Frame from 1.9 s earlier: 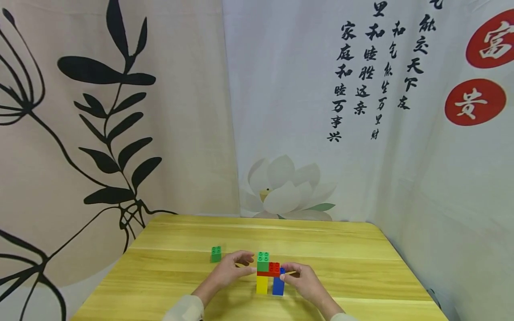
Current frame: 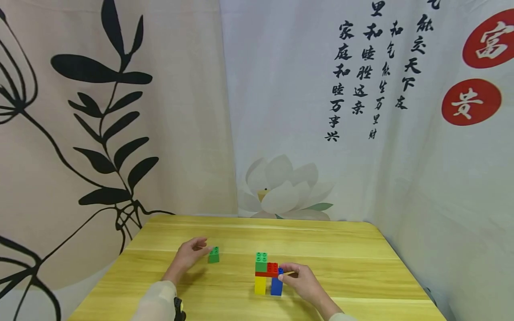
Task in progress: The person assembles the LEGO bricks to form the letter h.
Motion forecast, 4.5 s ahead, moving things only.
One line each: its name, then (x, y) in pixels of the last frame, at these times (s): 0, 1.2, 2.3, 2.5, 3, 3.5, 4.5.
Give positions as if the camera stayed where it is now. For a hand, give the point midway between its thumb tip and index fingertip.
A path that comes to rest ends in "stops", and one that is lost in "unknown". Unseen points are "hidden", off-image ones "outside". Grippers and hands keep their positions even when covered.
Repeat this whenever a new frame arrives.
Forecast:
green LEGO brick: (214, 255) (214, 255) (214, 246) (220, 245) (230, 245) (239, 243) (252, 243)
left hand: (205, 243) (207, 251) (209, 243) (214, 242) (224, 242) (232, 240) (246, 240)

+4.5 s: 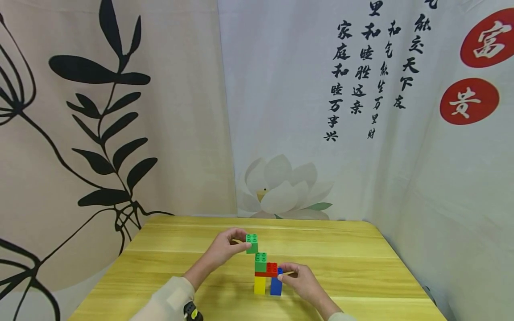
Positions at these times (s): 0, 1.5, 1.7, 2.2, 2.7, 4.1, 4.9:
green LEGO brick: (251, 243) (260, 249) stops
left hand: (245, 240) (253, 246) (254, 246) stops

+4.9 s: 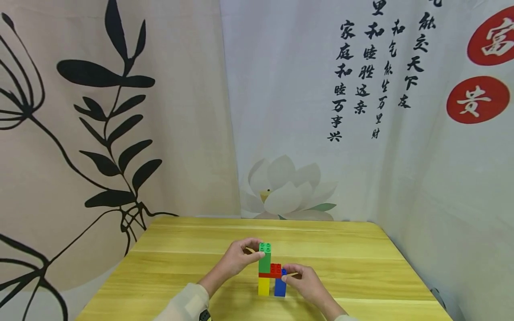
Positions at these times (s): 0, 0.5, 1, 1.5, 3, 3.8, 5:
green LEGO brick: (265, 252) (265, 253) (265, 253) (266, 252) (262, 243) (262, 242) (260, 248)
left hand: (260, 249) (259, 249) (259, 249) (256, 253) (254, 251) (253, 254) (252, 260)
right hand: (276, 272) (276, 272) (276, 272) (277, 272) (277, 276) (276, 279) (275, 282)

